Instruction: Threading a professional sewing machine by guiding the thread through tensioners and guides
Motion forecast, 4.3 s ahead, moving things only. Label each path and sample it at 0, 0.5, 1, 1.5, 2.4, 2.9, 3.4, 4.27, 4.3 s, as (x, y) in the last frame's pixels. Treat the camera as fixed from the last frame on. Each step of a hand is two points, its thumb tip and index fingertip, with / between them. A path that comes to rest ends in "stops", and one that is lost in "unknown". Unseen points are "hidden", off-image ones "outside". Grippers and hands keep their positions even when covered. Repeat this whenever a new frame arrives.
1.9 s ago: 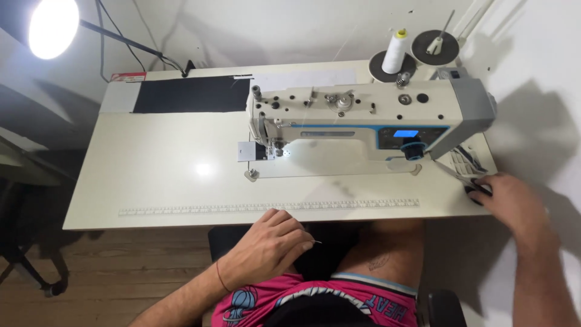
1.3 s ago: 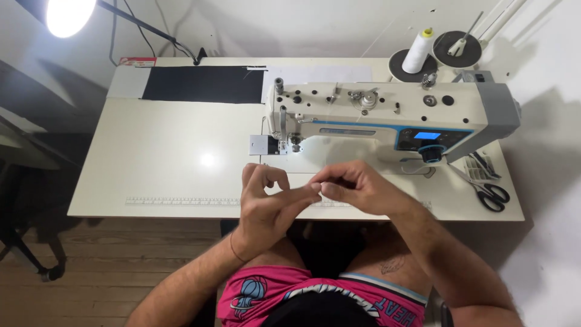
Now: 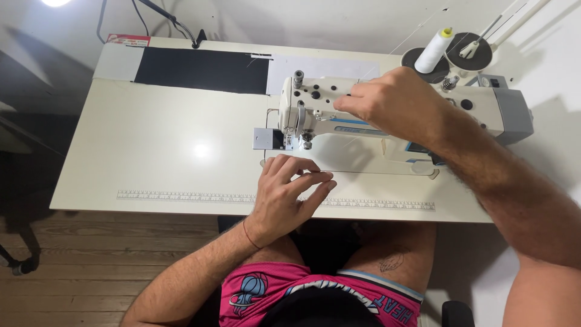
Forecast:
white sewing thread: (334, 138) (330, 139) (330, 139) (329, 124) (328, 164) (338, 190) (318, 115) (313, 132) (313, 132)
left hand: (329, 180)/(330, 176) (329, 180)/(329, 175) (328, 179)/(328, 174) (322, 134)/(319, 133) (315, 200)/(313, 189) (335, 202)/(329, 186) (298, 144)/(295, 140) (302, 151)/(302, 148) (302, 151)/(303, 148)
right hand: (350, 101)/(350, 106) (353, 97)/(347, 108) (356, 94)/(350, 107) (346, 101)/(347, 112) (353, 125)/(345, 108) (344, 202)/(340, 191) (340, 98)/(337, 89) (346, 100)/(346, 112) (347, 100)/(347, 112)

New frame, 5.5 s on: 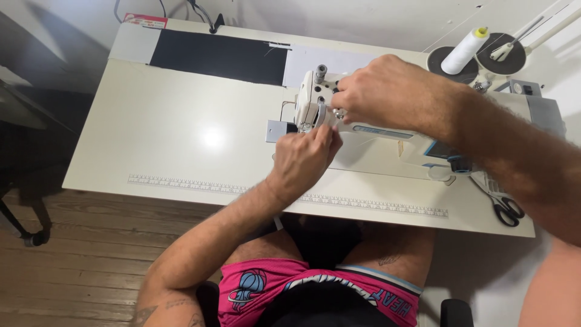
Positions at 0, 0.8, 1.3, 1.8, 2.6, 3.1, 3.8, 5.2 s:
white sewing thread: (335, 117) (229, 212) (238, 215) (311, 154) (380, 114) (339, 231) (138, 232) (185, 221)
left hand: (337, 132)/(328, 137) (205, 234)/(202, 253) (215, 234)/(210, 249) (250, 206)/(235, 218) (354, 139)/(347, 137) (345, 261)/(323, 259) (71, 264)/(51, 266) (135, 241)/(141, 236)
right hand: (352, 121)/(351, 111) (404, 121)/(403, 100) (362, 113)/(362, 105) (384, 98)/(386, 98) (408, 77)/(412, 76) (369, 176)/(359, 162) (352, 126)/(356, 117) (406, 173)/(410, 151)

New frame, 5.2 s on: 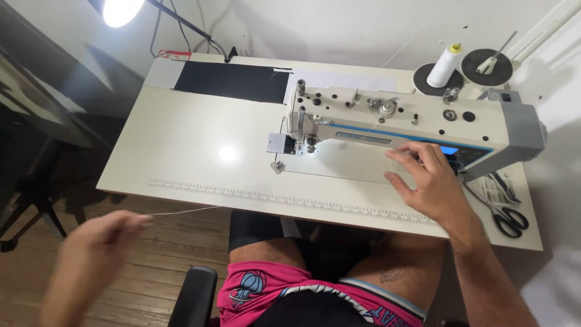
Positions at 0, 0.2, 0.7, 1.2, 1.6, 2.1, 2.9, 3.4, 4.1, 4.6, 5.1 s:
white sewing thread: (186, 212) (300, 218) (322, 174) (342, 173) (343, 177) (325, 164) (320, 134) (319, 134) (320, 131) (328, 125) (333, 174)
left hand: (142, 223)/(149, 222) (270, 237)/(282, 223) (287, 169)/(286, 169) (337, 202)/(333, 171) (324, 171)/(325, 167) (317, 159)/(312, 167) (295, 147)/(296, 145) (298, 147)/(297, 145) (299, 133)/(299, 134) (322, 121)/(326, 115) (304, 173)/(299, 171)
right hand: (386, 174)/(387, 152) (351, 189)/(347, 161) (353, 180)/(353, 191) (352, 167)/(350, 174) (359, 179)/(358, 190) (328, 160)/(321, 160) (333, 136)/(335, 133) (329, 133)/(331, 129) (329, 136)/(332, 132) (329, 133)/(331, 128) (351, 144)/(354, 136)

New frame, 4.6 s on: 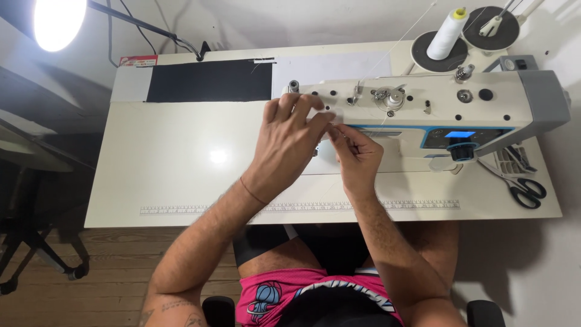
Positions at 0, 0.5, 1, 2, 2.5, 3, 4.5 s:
white sewing thread: (331, 125) (345, 180) (316, 159) (315, 138) (313, 138) (313, 140) (323, 131)
left hand: (326, 125)/(329, 118) (313, 184)/(307, 181) (313, 164)/(310, 162) (292, 158)/(292, 158) (292, 160)/(292, 160) (292, 160)/(292, 159) (312, 128)/(316, 123)
right hand: (331, 132)/(333, 125) (364, 148)/(366, 139) (319, 168)/(314, 156) (327, 137)/(328, 131) (326, 135)/(325, 130) (326, 138)/(325, 131) (322, 138)/(321, 131)

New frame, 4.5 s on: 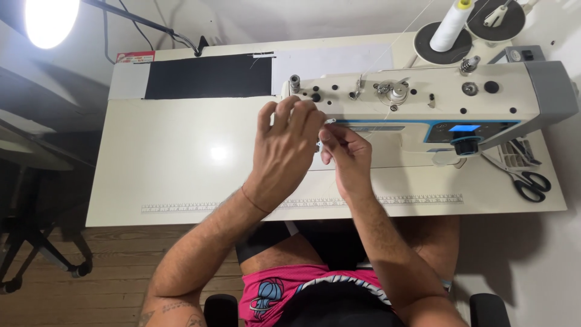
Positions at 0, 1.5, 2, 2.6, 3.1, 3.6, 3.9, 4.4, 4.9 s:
white sewing thread: (324, 126) (337, 165) (362, 155) (321, 152) (314, 136) (313, 137) (318, 133) (318, 133) (323, 125)
left hand: (313, 123)/(317, 119) (330, 172)/(326, 160) (331, 171)/(327, 169) (312, 152)/(315, 150) (289, 155)/(291, 155) (290, 152)/(292, 154) (298, 142)/(302, 143) (300, 142)/(304, 144) (308, 126)/(313, 118)
right hand: (323, 134)/(322, 126) (343, 163)/(341, 154) (400, 143)/(401, 139) (322, 155)/(321, 151) (325, 133)/(324, 127) stops

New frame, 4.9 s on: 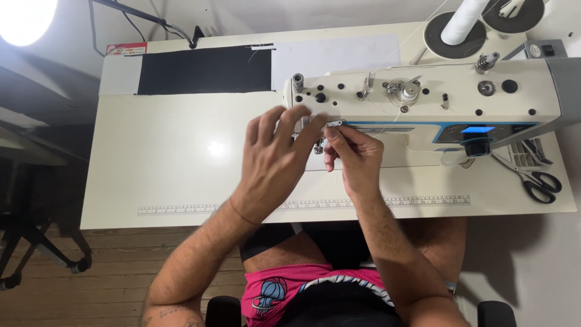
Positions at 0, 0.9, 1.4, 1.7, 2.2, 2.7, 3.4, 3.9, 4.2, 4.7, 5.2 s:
white sewing thread: (328, 126) (324, 155) (309, 249) (301, 245) (311, 208) (325, 186) (324, 184) (320, 186) (313, 185) (304, 188) (306, 189)
left hand: (312, 129)/(319, 121) (217, 173)/(235, 173) (282, 284)/(289, 284) (301, 273)/(302, 278) (319, 265)/(319, 265) (328, 237)/(325, 235) (325, 235)/(323, 233) (321, 236)/(320, 234) (319, 236)/(318, 234) stops
right hand: (329, 131)/(327, 130) (400, 140)/(389, 136) (336, 240)/(330, 215) (304, 221)/(298, 215) (331, 166)/(315, 157) (328, 144)/(318, 151) (328, 143)/(320, 150) (321, 143)/(312, 148) (308, 144)/(299, 147) (303, 154)/(291, 153) (305, 153)/(295, 152)

